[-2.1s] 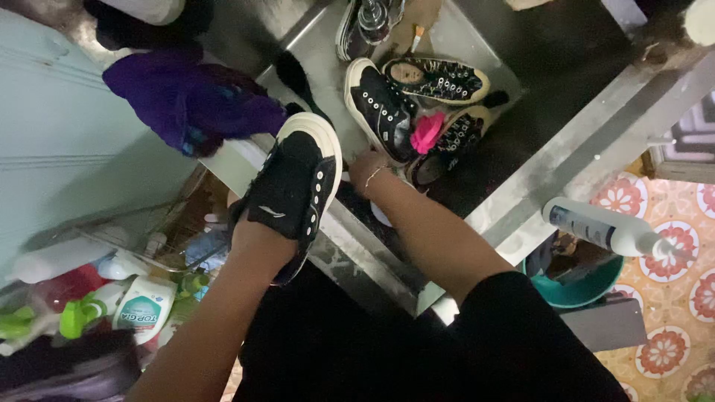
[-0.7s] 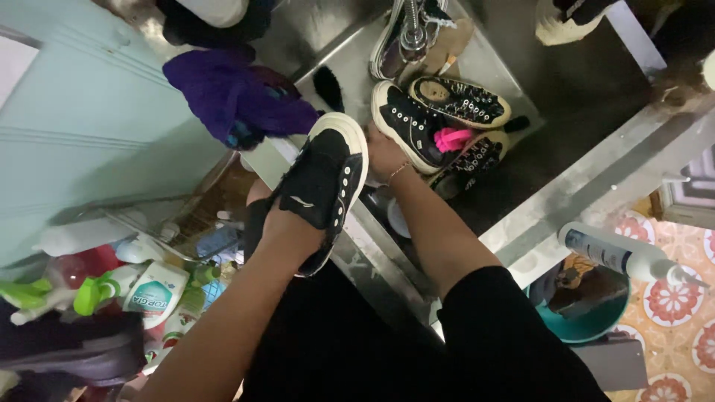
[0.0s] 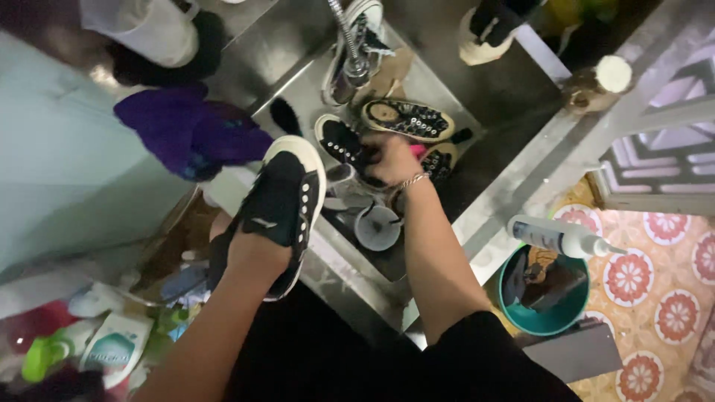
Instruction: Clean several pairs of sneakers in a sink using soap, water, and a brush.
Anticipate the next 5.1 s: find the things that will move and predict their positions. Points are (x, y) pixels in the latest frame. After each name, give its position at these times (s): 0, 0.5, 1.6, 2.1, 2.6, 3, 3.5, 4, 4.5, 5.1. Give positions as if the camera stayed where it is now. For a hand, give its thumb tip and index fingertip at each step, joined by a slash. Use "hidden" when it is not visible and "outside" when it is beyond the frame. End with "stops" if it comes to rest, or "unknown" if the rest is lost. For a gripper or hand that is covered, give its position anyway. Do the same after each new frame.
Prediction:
black canvas sneaker with white sole: (279, 207) (279, 210) (293, 200) (300, 209) (323, 219) (344, 241) (345, 248) (348, 255) (360, 270) (360, 275)
black canvas sneaker with white sole: (349, 145) (365, 157) stops
white brush with orange handle: hidden hidden (386, 199) (395, 212) (405, 228) (683, 104) (614, 90) (638, 234) (427, 283) (431, 269)
left hand: (296, 228)/(289, 198) (299, 211)/(293, 190) (310, 206)/(310, 180) (323, 198)/(322, 175) (347, 224)/(355, 196) (359, 246)/(369, 222) (364, 249)/(371, 222) (359, 253)/(376, 228) (361, 277)/(378, 249) (362, 281)/(380, 258)
right hand: (369, 162)/(363, 141) (456, 123)/(465, 133) (393, 221)/(387, 192) (374, 229)/(378, 222) (410, 253)/(412, 245) (676, 116)/(698, 104) (623, 102)/(627, 94) (632, 253)/(639, 250) (418, 293)/(432, 278) (423, 281)/(439, 272)

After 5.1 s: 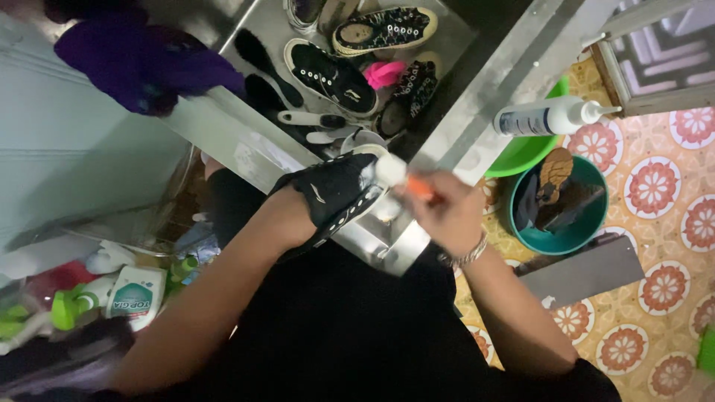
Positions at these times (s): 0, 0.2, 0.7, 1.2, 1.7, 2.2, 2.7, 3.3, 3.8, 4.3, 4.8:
black canvas sneaker with white sole: (333, 194) (336, 195) (331, 193) (339, 194) (334, 195) (334, 195) (340, 179) (348, 207) (356, 206) (357, 209) (349, 204)
white brush with orange handle: (406, 179) (384, 201) (397, 184) (417, 164) (404, 178) (382, 187) (399, 167) (404, 205) (454, 169) (432, 188) (423, 192)
left hand: (336, 200)/(353, 175) (350, 207)/(364, 179) (339, 209)/(355, 190) (342, 208)/(355, 183) (342, 207)/(358, 180) (342, 209)/(358, 190) (366, 198)/(352, 201) (379, 219)/(376, 209) (348, 203)/(369, 186) (395, 229)/(392, 210) (375, 224)/(371, 206)
right hand: (398, 192)/(416, 181) (381, 210)/(393, 197) (391, 196)/(407, 193) (411, 171)/(425, 167) (396, 189)/(410, 176) (382, 192)/(395, 175) (402, 173)/(415, 163) (408, 206)/(422, 193) (437, 184)/(449, 172) (424, 202)/(434, 184) (424, 198)/(437, 184)

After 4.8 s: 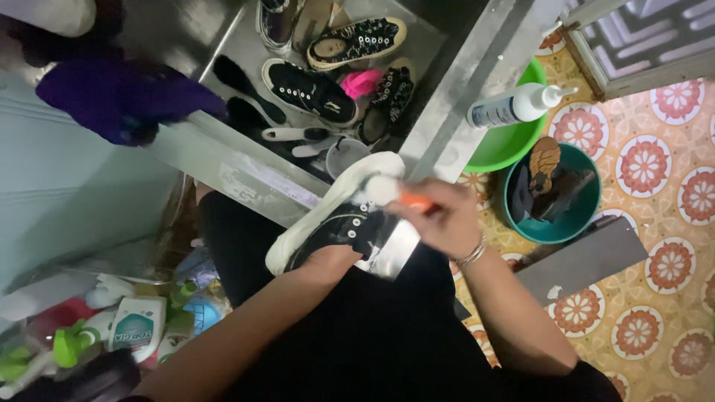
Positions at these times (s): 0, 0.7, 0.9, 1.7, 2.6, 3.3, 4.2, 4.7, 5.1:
black canvas sneaker with white sole: (337, 217) (344, 225) (342, 216) (347, 205) (350, 211) (350, 207) (353, 203) (340, 200) (288, 172)
white brush with orange handle: (400, 197) (391, 214) (386, 203) (402, 187) (359, 251) (340, 260) (380, 218) (396, 189) (382, 180)
left hand: (365, 233)/(360, 216) (373, 231)/(372, 214) (372, 225)/(372, 206) (363, 236)/(369, 204) (369, 226)/(376, 188) (375, 249)/(374, 201) (371, 234)/(373, 203) (364, 195)/(365, 168) (309, 174)/(312, 148)
right hand: (401, 202)/(413, 186) (386, 225)/(397, 208) (387, 211)/(402, 195) (400, 205)/(401, 194) (372, 252)/(372, 237) (357, 258)/(354, 245) (384, 222)/(389, 211) (388, 198)/(398, 180) (355, 171)/(355, 161)

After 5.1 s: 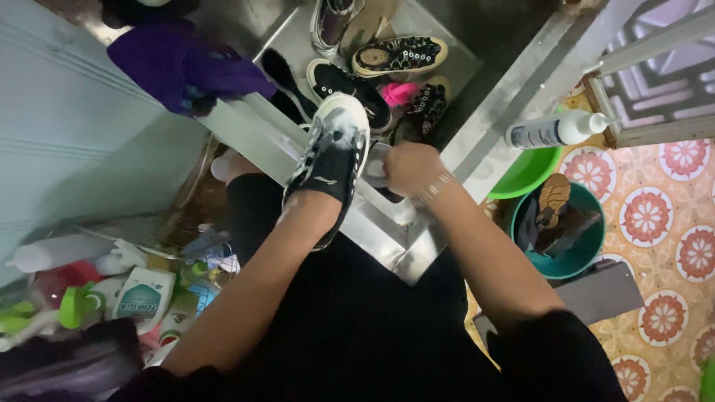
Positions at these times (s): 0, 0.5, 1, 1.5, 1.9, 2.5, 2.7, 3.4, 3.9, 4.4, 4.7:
black canvas sneaker with white sole: (331, 162) (323, 172) (349, 167) (355, 160) (353, 159) (357, 156) (358, 157) (361, 157) (358, 159) (356, 170) (355, 167)
white brush with orange handle: (425, 181) (410, 167) (395, 154) (348, 206) (377, 174) (373, 177) (355, 195) (373, 166) (359, 182) (399, 153) (404, 150)
left hand: (351, 167)/(356, 143) (338, 169)/(342, 147) (363, 171)/(367, 162) (373, 170)/(374, 154) (369, 177)/(370, 163) (371, 180)/(372, 167) (369, 181)/(370, 170) (359, 191)/(361, 183) (361, 183)/(369, 166) (363, 179)/(371, 157) (366, 178)/(371, 156)
right hand: (386, 174)/(387, 164) (359, 176)/(362, 168) (390, 169)/(398, 148) (363, 193)/(367, 177) (375, 189)/(378, 169) (370, 192)/(372, 169) (361, 193)/(367, 173) (372, 182)/(375, 161) (363, 185)/(368, 163) (387, 181)/(385, 161) (391, 184)/(392, 167)

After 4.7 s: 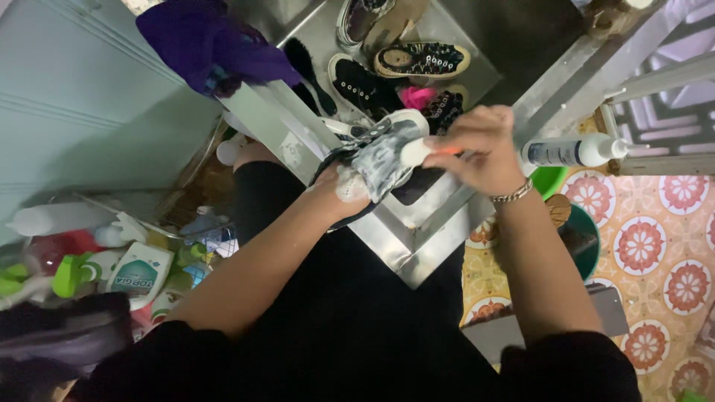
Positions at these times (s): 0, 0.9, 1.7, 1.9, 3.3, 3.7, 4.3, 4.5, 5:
black canvas sneaker with white sole: (375, 163) (378, 167) (379, 168) (381, 172) (362, 170) (370, 180) (395, 179) (368, 201) (361, 190)
white brush with orange handle: (432, 151) (420, 178) (415, 188) (452, 159) hidden (438, 161) (443, 168) (505, 138) (656, 6)
left hand: (385, 175)/(392, 154) (397, 192)/(401, 181) (403, 179)/(413, 159) (396, 185)/(410, 167) (340, 164)/(336, 152) (335, 197)/(331, 186) (337, 201)/(334, 192) (339, 193)/(336, 184) (376, 144)/(377, 133)
right hand: (414, 183)/(418, 167) (411, 192)/(417, 180) (415, 192)/(421, 181) (427, 178)/(437, 164) (388, 174)/(393, 165) (431, 167)/(445, 152) (433, 179)/(445, 164) (507, 139)/(526, 124) (668, 8)/(672, 4)

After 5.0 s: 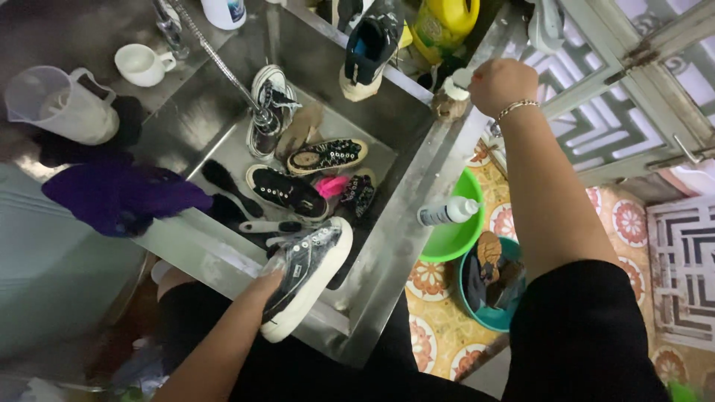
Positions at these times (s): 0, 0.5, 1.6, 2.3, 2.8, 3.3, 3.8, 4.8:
black canvas sneaker with white sole: (305, 274) (316, 267) (330, 253) (337, 255) (330, 267) (329, 264) (334, 255) (332, 258)
white brush with orange handle: (468, 79) (495, 71) (329, 286) (326, 299) (346, 249) (362, 238) (320, 304) (317, 305)
left hand: (307, 227)/(306, 216) (295, 249)/(296, 235) (323, 254)/(327, 239) (313, 273)/(318, 261) (313, 282)/(320, 271) (314, 285)/(321, 277) (333, 240)/(341, 235) (328, 260)/(336, 251)
right hand: (475, 79)/(478, 76) (494, 86)/(499, 82) (333, 285)/(341, 269) (334, 301)/(336, 282) (349, 258)/(358, 247) (349, 263)/(354, 249) (334, 296)/(332, 283) (329, 298)/(333, 286)

